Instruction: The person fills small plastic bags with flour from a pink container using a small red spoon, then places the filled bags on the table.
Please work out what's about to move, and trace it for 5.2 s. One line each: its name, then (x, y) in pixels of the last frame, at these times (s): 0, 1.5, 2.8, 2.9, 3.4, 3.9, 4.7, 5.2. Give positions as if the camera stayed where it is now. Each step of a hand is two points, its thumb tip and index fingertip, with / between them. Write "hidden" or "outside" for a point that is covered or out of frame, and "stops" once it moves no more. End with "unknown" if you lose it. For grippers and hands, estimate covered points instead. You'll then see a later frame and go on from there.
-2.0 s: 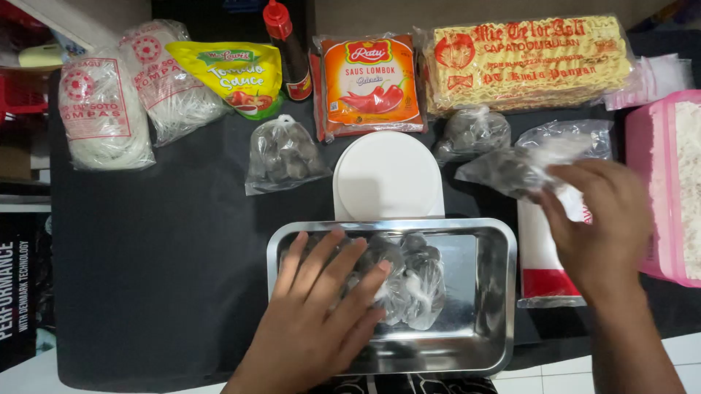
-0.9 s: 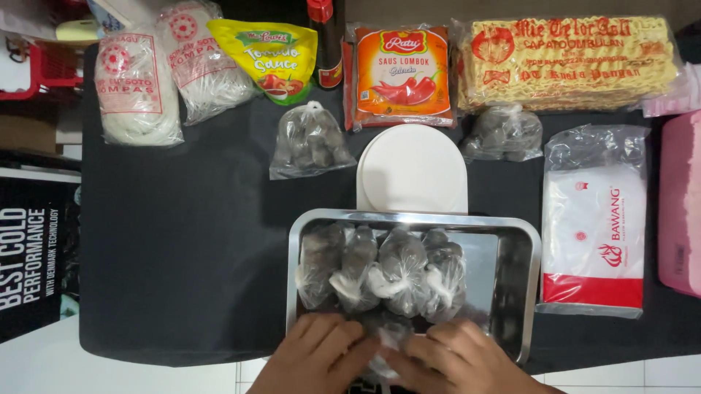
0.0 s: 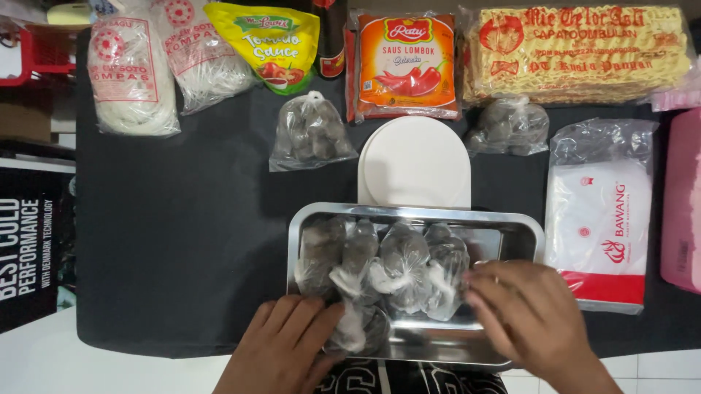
clear bag of dark balls: (311, 132) (294, 142) (463, 330) stops
clear bag of dark balls: (510, 127) (510, 127) (510, 127) (510, 127) (510, 127) (510, 127) (549, 155) (502, 319)
left hand: (341, 352)/(343, 310) (317, 172)/(274, 111) (455, 343)/(457, 328) (459, 358)/(473, 325) (345, 263)/(347, 233) (338, 260)/(335, 225) (381, 294)/(389, 253) (487, 368)/(499, 283)
right hand: (468, 295)/(471, 279) (520, 287)/(510, 270) (455, 359)/(460, 338) (455, 362)/(458, 332) (576, 183)/(587, 158) (528, 139)/(537, 98) (571, 173)/(605, 122) (573, 340)/(489, 308)

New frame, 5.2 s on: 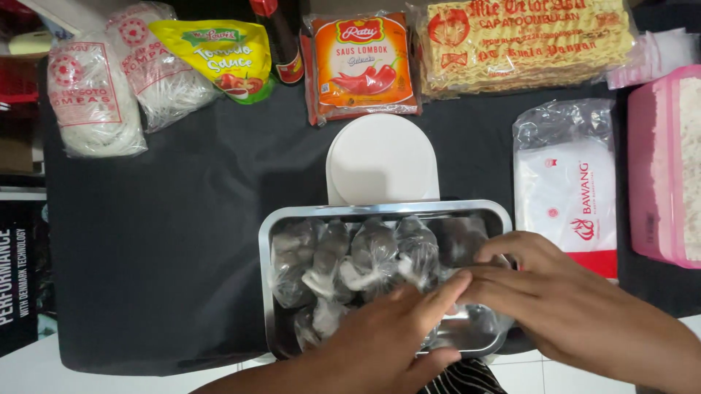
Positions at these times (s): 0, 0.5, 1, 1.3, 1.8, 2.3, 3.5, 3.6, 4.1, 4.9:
clear bag of dark balls: (473, 306) (455, 299) (460, 298) (471, 299) (464, 296) (450, 275) (218, 223) stops
steel tray: (387, 282) (387, 282) (387, 282) (387, 282) (387, 282) (387, 282) (386, 257) (386, 253) (289, 228) (156, 223)
left hand: (455, 356)/(463, 272) (454, 348)/(454, 273) (455, 310)/(445, 299) (455, 312)/(458, 273) (468, 321)/(438, 305) (378, 343)/(373, 269) (241, 247)/(253, 217) (242, 242)/(257, 215) (136, 225)/(138, 196) (25, 228)/(27, 209)
right hand: (541, 321)/(456, 297) (458, 302)/(448, 286) (451, 334)/(451, 274) (458, 330)/(470, 275) (443, 330)/(470, 276) (427, 352)/(430, 293) (538, 244)/(533, 221) (538, 242)/(534, 217) (438, 216)/(426, 187) (275, 202)/(268, 180)

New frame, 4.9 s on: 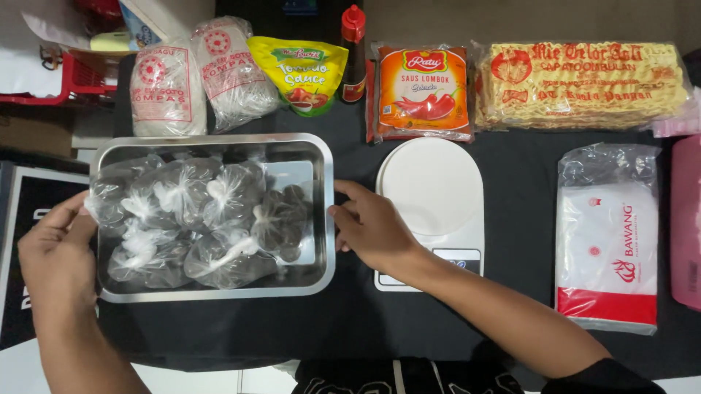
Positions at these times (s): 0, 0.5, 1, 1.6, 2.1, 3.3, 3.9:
white digital kitchen scale: (430, 213) (430, 213) (430, 213) (430, 213) (432, 217) (399, 214) (397, 217)
left hand: (93, 210)/(97, 192) (87, 210)/(89, 197) (85, 209)/(94, 193) (229, 225)/(235, 210) (399, 233)/(370, 180) (405, 254)/(350, 188) (559, 314)/(574, 243)
right hand: (331, 210)/(323, 188) (313, 208)/(309, 183) (317, 210)/(314, 190) (463, 226)/(457, 199) (488, 219)/(483, 200) (447, 225)/(442, 202) (658, 236)/(657, 222)

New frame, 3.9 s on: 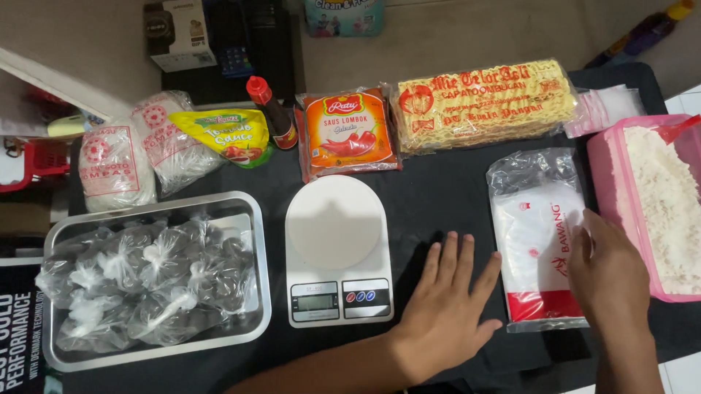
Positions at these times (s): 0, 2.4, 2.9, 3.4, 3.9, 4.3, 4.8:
pink container of flour: (657, 206) (641, 198) (650, 224) (587, 257) (459, 255) (450, 254) (447, 253)
left hand: (500, 324)/(498, 254) (663, 251)/(630, 233) (648, 267)/(619, 227) (541, 310)/(530, 262) (421, 304)/(415, 281) (380, 314)/(364, 279) (361, 320)/(329, 283)

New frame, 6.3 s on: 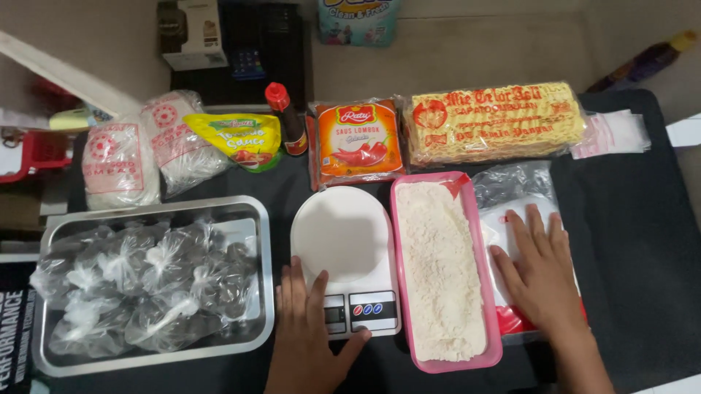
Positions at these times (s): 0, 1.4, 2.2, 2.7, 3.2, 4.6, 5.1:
stack of small zip bags: (609, 135) (604, 146) (603, 171) (385, 255) (359, 253) (363, 277) (363, 278)
left hand: (368, 333)/(324, 273) (351, 316)/(311, 271) (319, 301)/(308, 278) (386, 283)/(385, 231) (356, 256)/(352, 223) (358, 256)/(361, 220) (358, 259)/(363, 218)
right hand: (499, 253)/(510, 215) (608, 143)/(611, 125) (615, 172)/(602, 149) (407, 259)/(408, 223) (372, 280)/(397, 210) (379, 189)/(346, 214) (365, 194)/(356, 233)

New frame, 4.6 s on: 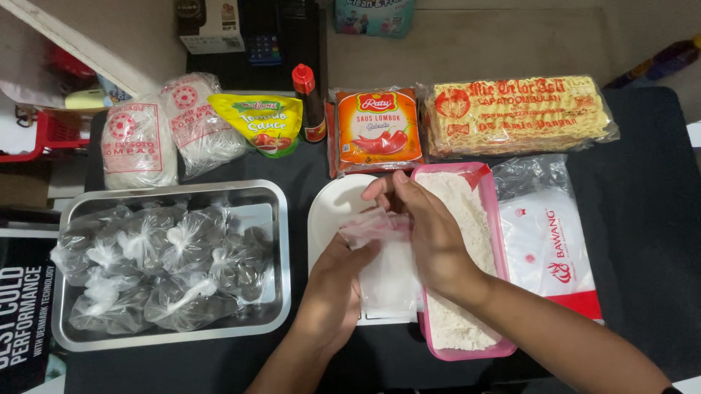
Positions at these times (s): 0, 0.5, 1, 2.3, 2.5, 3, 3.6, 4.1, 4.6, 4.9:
stack of small zip bags: (384, 263) (385, 263) (386, 267) (538, 241) stops
single small zip bag: hidden hidden hidden hidden hidden hidden (566, 235) (522, 234) (462, 224) (473, 225)
left hand: (378, 243)/(380, 207) (378, 246)/(381, 206) (381, 251)/(381, 213) (358, 237)/(350, 208) (352, 227)/(350, 200) (347, 208)/(357, 189) (347, 203)/(358, 193) (379, 203)/(379, 196) (443, 211)/(432, 224) (441, 222)/(444, 221)
right hand: (403, 175)/(368, 200) (390, 179)/(377, 219) (392, 179)/(384, 233) (560, 234)/(558, 232) (567, 233)/(573, 223) (566, 236)/(569, 227) (592, 237)/(595, 234) (541, 215)/(538, 209) (480, 201)/(474, 195) (475, 198)/(465, 185)

